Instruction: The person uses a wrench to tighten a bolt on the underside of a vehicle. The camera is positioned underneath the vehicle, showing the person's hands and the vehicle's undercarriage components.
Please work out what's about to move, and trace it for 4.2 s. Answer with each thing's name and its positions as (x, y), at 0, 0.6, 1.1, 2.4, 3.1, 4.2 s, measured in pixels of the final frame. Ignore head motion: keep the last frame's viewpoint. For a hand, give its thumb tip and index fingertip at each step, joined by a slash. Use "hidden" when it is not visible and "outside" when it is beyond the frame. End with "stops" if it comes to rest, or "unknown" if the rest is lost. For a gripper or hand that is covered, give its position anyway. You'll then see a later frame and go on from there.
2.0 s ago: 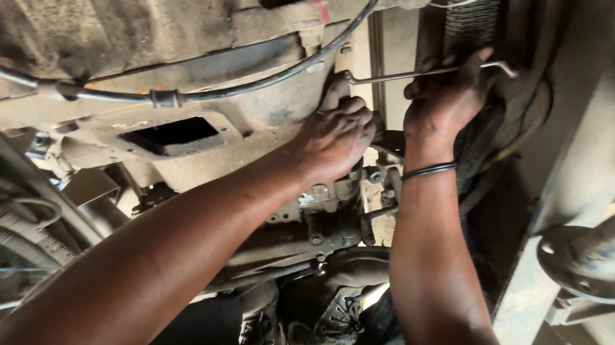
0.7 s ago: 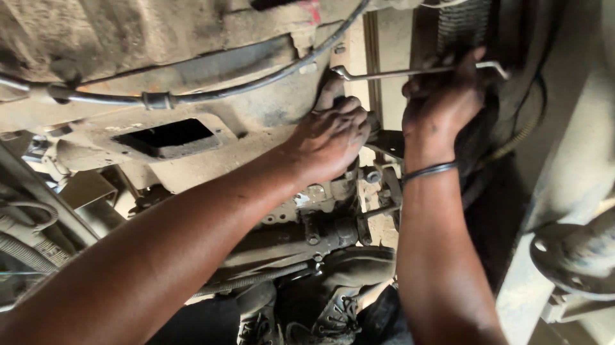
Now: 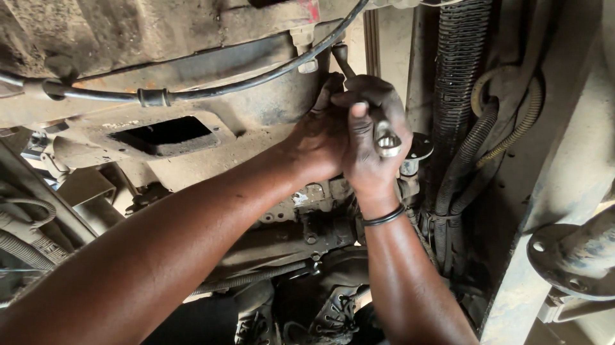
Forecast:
offset ring wrench: (366, 100) (419, 78) (359, 97) (375, 92) (402, 83) (361, 93)
left hand: (366, 139)/(373, 120) (347, 134)/(342, 136) (369, 128)/(374, 106) (376, 117)/(387, 104) (348, 131)/(346, 128) (370, 126)/(369, 105)
right hand: (354, 104)/(351, 97) (472, 62)/(444, 66) (344, 100)/(344, 94) (370, 96)/(364, 83) (436, 73)/(409, 89) (353, 110)/(349, 86)

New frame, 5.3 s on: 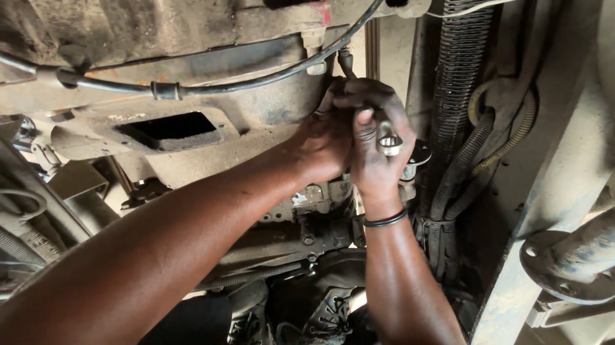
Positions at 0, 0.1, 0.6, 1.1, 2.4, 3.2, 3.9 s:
offset ring wrench: (369, 100) (370, 100) (369, 98) (426, 52) (432, 83) (417, 83) (387, 97)
left hand: (371, 129)/(373, 115) (372, 126)/(372, 122) (377, 129)/(383, 118) (358, 132)/(350, 130) (358, 137)/(353, 134) (352, 140)/(350, 143) (360, 135)/(352, 139)
right hand: (356, 115)/(353, 97) (360, 115)/(355, 100) (353, 111)/(348, 99) (498, 34)/(453, 45) (489, 75)/(449, 77) (467, 81)/(434, 55) (397, 101)/(380, 92)

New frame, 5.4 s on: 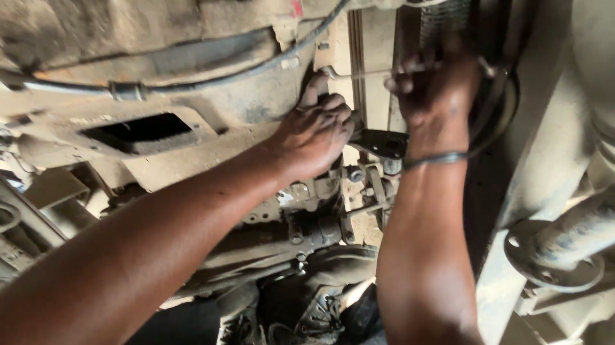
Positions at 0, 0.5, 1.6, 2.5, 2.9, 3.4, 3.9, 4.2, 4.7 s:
offset ring wrench: (411, 70) (344, 94) (385, 91) (413, 76) (360, 96) (344, 87) (411, 52) (400, 77) (410, 68)
left hand: (340, 133)/(333, 135) (353, 130)/(358, 108) (337, 135)/(334, 133) (340, 136)/(335, 136) (347, 131)/(351, 117) (349, 129)/(359, 104) (346, 138)/(342, 132) stops
right hand: (456, 26)/(436, 52) (327, 71)/(325, 84) (423, 69)/(389, 87) (459, 36)/(424, 59) (377, 65)/(344, 89) (318, 75)/(322, 92) (462, 12)/(430, 33) (456, 45)/(412, 63) (456, 23)/(408, 61)

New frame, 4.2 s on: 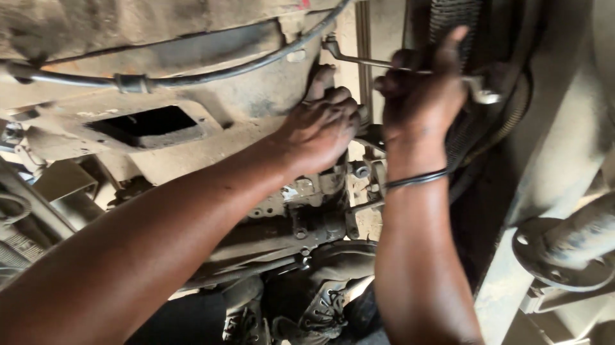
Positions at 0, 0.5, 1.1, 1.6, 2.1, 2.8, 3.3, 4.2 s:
offset ring wrench: (407, 69) (419, 59) (396, 76) (351, 78) (421, 55) (340, 83) (346, 81) (358, 89)
left hand: (346, 131)/(344, 124) (350, 134)/(343, 129) (351, 122)/(347, 116) (359, 121)/(360, 117) (358, 124)/(352, 119) (355, 128)/(355, 115) (356, 123)/(359, 111) (351, 126)/(352, 112)
right hand: (467, 35)/(420, 54) (467, 11)/(416, 52) (436, 35)/(398, 80) (331, 54)/(326, 77) (494, 6)/(446, 24) (313, 66)/(321, 76) (338, 53)/(328, 74) (352, 59)/(338, 80)

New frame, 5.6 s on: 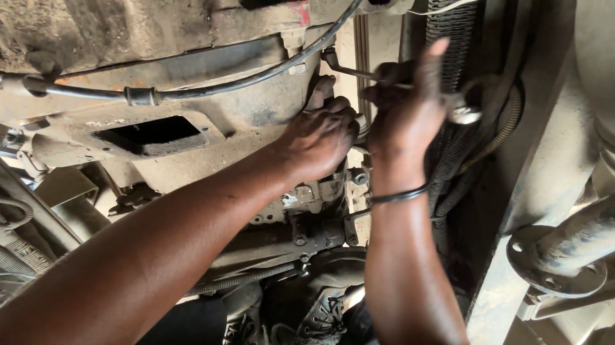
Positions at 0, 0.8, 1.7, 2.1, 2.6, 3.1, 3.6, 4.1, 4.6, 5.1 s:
offset ring wrench: (398, 83) (408, 58) (385, 87) (414, 58) (350, 101) (410, 68) (383, 94) (404, 56) (367, 99) (342, 98)
left hand: (343, 137)/(338, 136) (357, 125)/(353, 121) (342, 140)/(339, 133) (347, 137)/(350, 128) (352, 135)/(349, 119) (346, 138)/(343, 129) (341, 137)/(339, 128) (348, 137)/(346, 125) (349, 133)/(348, 116) (359, 133)/(358, 121)
right hand: (444, 53)/(397, 83) (477, 14)/(431, 32) (414, 61)/(376, 88) (471, 17)/(441, 46) (346, 81)/(336, 95) (469, 27)/(431, 55) (427, 63)/(383, 89) (454, 10)/(426, 28) (372, 71)/(353, 99) (317, 83)/(322, 99)

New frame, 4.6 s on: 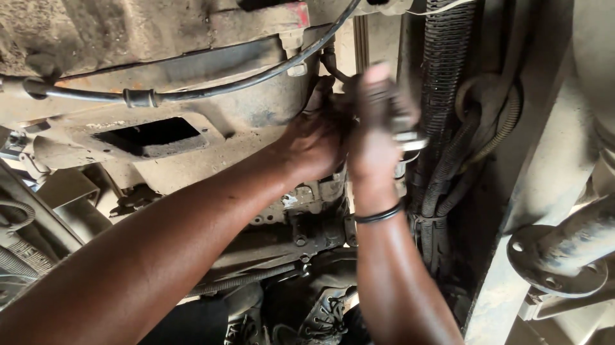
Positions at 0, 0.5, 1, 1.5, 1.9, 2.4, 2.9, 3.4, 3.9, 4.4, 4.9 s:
offset ring wrench: (370, 98) (345, 97) (412, 60) (351, 101) (392, 77) (407, 75) (404, 84) (348, 93) (397, 77) (418, 86) (399, 74)
left hand: (351, 132)/(351, 115) (362, 132)/(361, 121) (346, 140)/(344, 131) (354, 136)/(354, 128) (338, 142)/(337, 137) (345, 142)/(340, 138) (350, 137)/(348, 135) (360, 133)/(364, 115) (341, 137)/(346, 132) (346, 136)/(343, 135) (343, 141)/(339, 140)
right hand: (375, 70)/(356, 98) (320, 81)/(324, 98) (467, 21)/(440, 39) (347, 83)/(338, 99) (433, 41)/(381, 73) (452, 27)/(408, 64) (447, 43)/(408, 77) (315, 82)/(320, 82) (417, 32)/(387, 64) (468, 44)/(425, 71) (437, 36)/(395, 76)

